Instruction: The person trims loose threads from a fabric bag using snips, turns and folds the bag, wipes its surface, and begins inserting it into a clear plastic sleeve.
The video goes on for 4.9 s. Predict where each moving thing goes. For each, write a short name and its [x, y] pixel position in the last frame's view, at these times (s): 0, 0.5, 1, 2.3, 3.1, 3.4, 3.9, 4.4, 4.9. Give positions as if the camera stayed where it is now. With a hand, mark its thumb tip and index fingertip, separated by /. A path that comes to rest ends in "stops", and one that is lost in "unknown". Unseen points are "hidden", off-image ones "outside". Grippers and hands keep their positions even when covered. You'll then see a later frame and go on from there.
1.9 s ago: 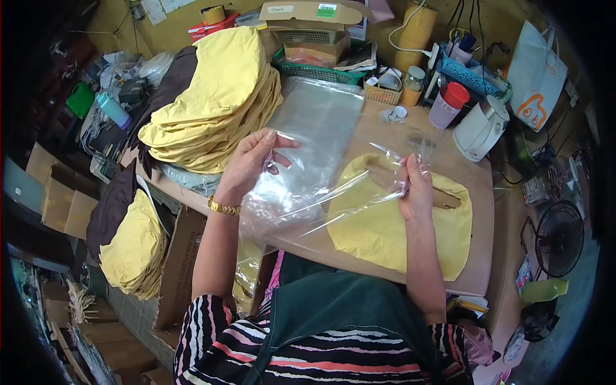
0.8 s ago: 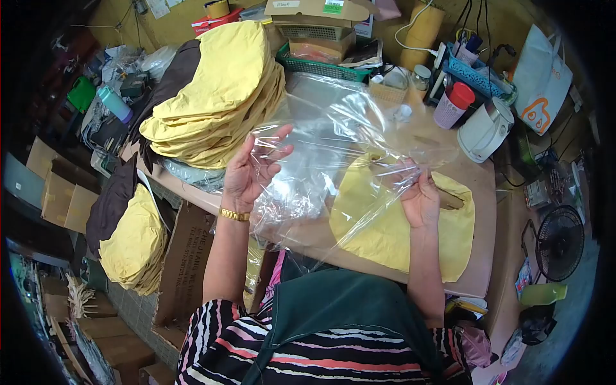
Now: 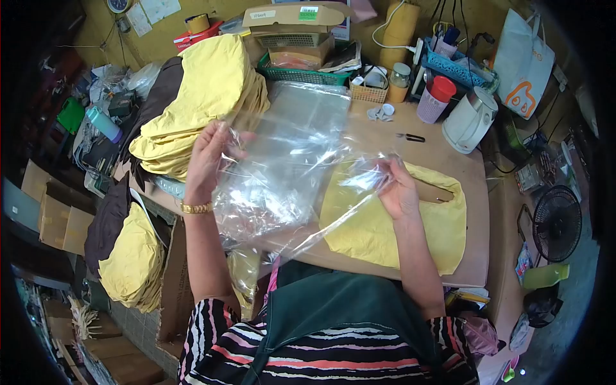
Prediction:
clear plastic sleeve: [294, 197] [293, 198] [323, 221] [373, 216] [370, 221] [371, 222] [366, 224] [328, 223] [321, 229]
left hand: [224, 124]/[234, 127] [373, 221]/[375, 183] [366, 263]/[383, 243] [400, 163]/[396, 142] [395, 193]/[389, 194] [338, 159]/[335, 153] [368, 182]/[364, 171] [328, 182]/[333, 167] [319, 161]/[323, 170]
right hand: [395, 161]/[388, 157] [396, 202]/[391, 198] [423, 192]/[424, 188] [455, 183]/[450, 185] [432, 183]/[431, 181] [474, 192]/[474, 192] [471, 190]/[477, 181] [386, 195]/[388, 184] [375, 176]/[381, 176]

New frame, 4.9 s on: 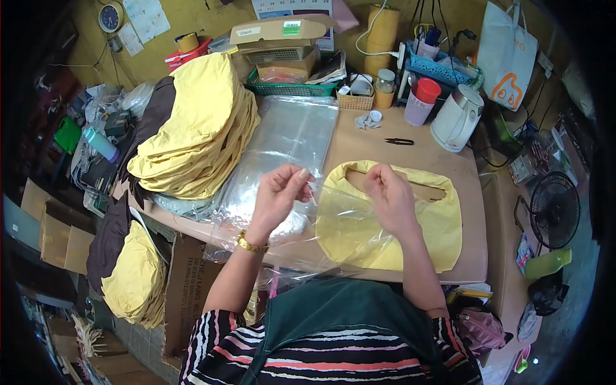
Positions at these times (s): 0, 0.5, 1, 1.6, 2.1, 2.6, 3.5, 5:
clear plastic sleeve: [313, 236] [331, 237] [334, 230] [333, 235] [332, 235] [335, 234] [322, 238] [340, 215]
left hand: [306, 171]/[311, 179] [330, 178]/[336, 195] [331, 172]/[330, 189] [334, 180]/[332, 191] [345, 196]/[333, 208] [342, 199]/[333, 206] [323, 176]/[315, 195] [305, 168]/[296, 178]
right hand: [361, 181]/[368, 181] [315, 208]/[329, 214] [353, 177]/[357, 188] [343, 191]/[346, 193] [359, 184]/[359, 190] [359, 181]/[359, 186] [353, 231]/[357, 224] [442, 176]/[435, 178]

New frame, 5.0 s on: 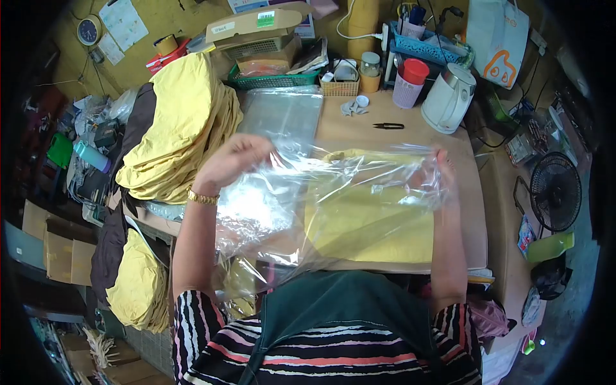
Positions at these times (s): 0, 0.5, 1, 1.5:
clear plastic sleeve: [322, 212] [288, 234] [309, 214] [325, 226]
left hand: [281, 166]/[274, 176] [319, 149]/[308, 161] [263, 145]/[271, 154] [292, 183]/[290, 190]
right hand: [433, 163]/[424, 166] [338, 167]/[352, 124] [442, 163]/[437, 164] [429, 196]/[416, 196]

